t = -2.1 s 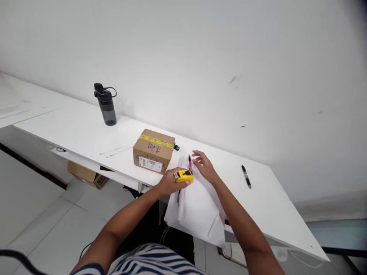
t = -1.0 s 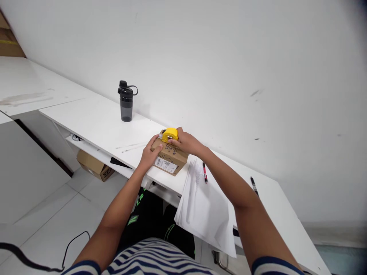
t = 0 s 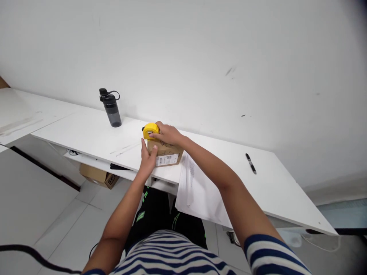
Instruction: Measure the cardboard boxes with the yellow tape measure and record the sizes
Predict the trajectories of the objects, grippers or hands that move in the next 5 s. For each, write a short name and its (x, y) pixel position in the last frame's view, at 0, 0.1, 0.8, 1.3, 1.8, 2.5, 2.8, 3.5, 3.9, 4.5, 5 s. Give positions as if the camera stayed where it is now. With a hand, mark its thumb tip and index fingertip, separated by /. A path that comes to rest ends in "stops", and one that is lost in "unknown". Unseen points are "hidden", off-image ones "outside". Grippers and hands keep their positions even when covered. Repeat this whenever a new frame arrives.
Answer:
yellow tape measure: (151, 131) (152, 127) (164, 130) (181, 147) (187, 156) (196, 137) (174, 132) (137, 133) (156, 136) (183, 142) (166, 137)
small cardboard box with white label: (165, 150) (166, 152) (165, 151) (165, 149) (167, 147) (156, 147) (144, 148) (151, 156) (151, 153) stops
left hand: (155, 145)/(143, 138) (152, 144)/(140, 138) (156, 140)/(150, 133) (156, 140)/(150, 133) (156, 140)/(150, 133) (140, 148)/(136, 140) (127, 149)/(128, 146) (136, 146)/(127, 135) (135, 147)/(138, 139) stops
right hand: (150, 135)/(156, 129) (149, 130)/(156, 126) (161, 132)/(163, 123) (177, 149)/(178, 139) (185, 160)/(184, 150) (193, 142)/(202, 128) (173, 134)/(175, 121) (133, 137)/(132, 123) (153, 143)/(152, 129) (182, 149)/(183, 136) (164, 143)/(166, 130)

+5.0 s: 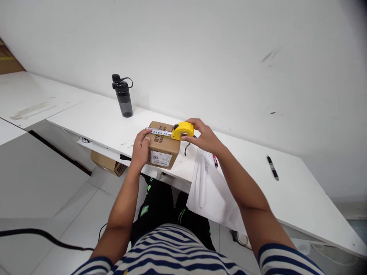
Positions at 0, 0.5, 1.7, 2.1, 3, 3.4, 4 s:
yellow tape measure: (183, 131) (157, 126) (159, 120) stops
red pen: (215, 161) hidden (225, 140) (226, 144) (228, 155) stops
left hand: (148, 138)/(151, 131) (148, 136)/(144, 126) unknown
right hand: (181, 138)/(183, 123) (161, 137)/(161, 112) (227, 149)/(221, 146) unknown

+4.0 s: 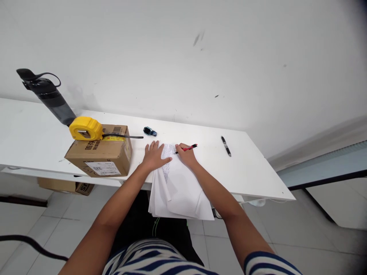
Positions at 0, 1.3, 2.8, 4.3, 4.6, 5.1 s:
yellow tape measure: (86, 128) (86, 128) (86, 128) (133, 137) (140, 137) (75, 134)
small cardboard box with white label: (100, 151) (100, 151) (100, 151) (107, 161) (105, 159) (108, 163)
red pen: (188, 148) (195, 145) (177, 152) (154, 166) stops
left hand: (172, 158)/(163, 144) (171, 157)/(163, 144) (174, 180)/(175, 166) (81, 153)/(82, 143) (79, 152)/(81, 142) (78, 153)/(60, 143)
right hand: (176, 145)/(182, 152) (184, 138)/(185, 144) (177, 145)/(177, 140) (127, 149)/(121, 130) (137, 147)/(133, 128) (64, 145)/(60, 120)

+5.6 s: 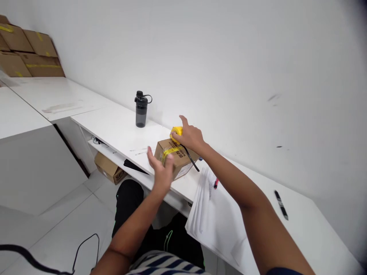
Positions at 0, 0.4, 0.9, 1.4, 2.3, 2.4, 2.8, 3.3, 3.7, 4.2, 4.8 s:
yellow tape measure: (177, 134) (176, 135) (191, 150) (202, 162) (189, 146) (187, 145) (180, 137) (182, 132) (181, 145) (163, 139) (156, 139)
small cardboard box with white label: (176, 157) (176, 160) (173, 160) (175, 159) (174, 161) (174, 161) (174, 161) (175, 159) (165, 159) (163, 161) (164, 165)
left hand: (169, 153)/(149, 146) (165, 144)/(161, 138) (167, 144)/(173, 138) (168, 143)/(173, 137) (166, 144)/(173, 138) (166, 144)/(173, 138) (167, 144)/(173, 137) (162, 146)/(165, 133) (142, 156)/(145, 145) (150, 146)/(149, 140) (153, 152)/(148, 140)
right hand: (173, 133)/(181, 117) (173, 137)/(178, 121) (187, 151)/(192, 137) (199, 164)/(204, 149) (186, 147)/(191, 134) (184, 146)/(189, 133) (176, 137)/(183, 125) (176, 135)/(187, 119) (177, 151)/(181, 138) (161, 145)/(162, 131) (155, 144)/(153, 132)

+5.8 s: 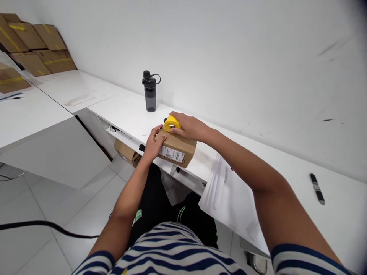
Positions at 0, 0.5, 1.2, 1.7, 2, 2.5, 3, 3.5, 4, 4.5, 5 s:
yellow tape measure: (172, 124) (220, 142) (189, 127) (211, 129) (255, 160) (229, 159) stops
small cardboard box with white label: (177, 148) (178, 142) (186, 150) (189, 135) (189, 126) stops
red pen: (236, 160) (236, 160) (236, 160) (236, 160) (235, 158) (234, 155) (270, 167) (256, 164) (257, 163) stops
left hand: (164, 135)/(162, 125) (164, 133)/(163, 125) (176, 136)/(173, 127) (179, 123)/(174, 116) (237, 163)/(221, 132) (237, 165)/(227, 159) (236, 161)/(225, 157) stops
right hand: (171, 130)/(169, 118) (218, 148)/(216, 139) (186, 133)/(186, 117) (209, 137)/(214, 117) (254, 168)/(259, 153) (248, 154)/(239, 147) (259, 151)/(252, 156) (243, 154)/(242, 162) (243, 154)/(244, 163) (244, 154)/(244, 163) (245, 155)/(249, 165)

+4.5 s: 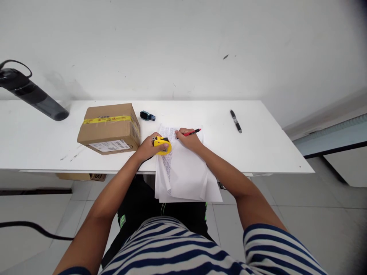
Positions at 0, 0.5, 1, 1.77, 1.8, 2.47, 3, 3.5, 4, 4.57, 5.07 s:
yellow tape measure: (162, 145) (162, 145) (163, 145) (163, 146) (162, 146) (162, 146) (160, 154) (52, 129) (74, 127) (136, 127) (102, 123)
small cardboard box with white label: (110, 128) (110, 128) (110, 128) (110, 128) (110, 128) (110, 128) (110, 128) (110, 128) (122, 143) (121, 137) (119, 139)
red pen: (190, 133) (191, 132) (191, 132) (195, 131) (195, 131) (174, 128) (164, 132) stops
left hand: (168, 146)/(162, 142) (168, 145)/(161, 142) (169, 145)/(162, 142) (168, 145)/(161, 142) (168, 145)/(161, 142) (167, 146)/(161, 142) (168, 160)/(158, 149) (47, 127)/(55, 116) (85, 141)/(79, 131) (86, 139)/(87, 127) (85, 135)/(87, 126)
right hand: (176, 132)/(180, 139) (177, 132)/(183, 139) (177, 132)/(186, 138) (181, 124)/(183, 133) (181, 124)/(183, 133) (184, 128)/(182, 121) (171, 151)/(162, 133) (48, 152)/(53, 122) (77, 140)/(69, 121) (133, 139)/(132, 120) (100, 133)/(99, 115)

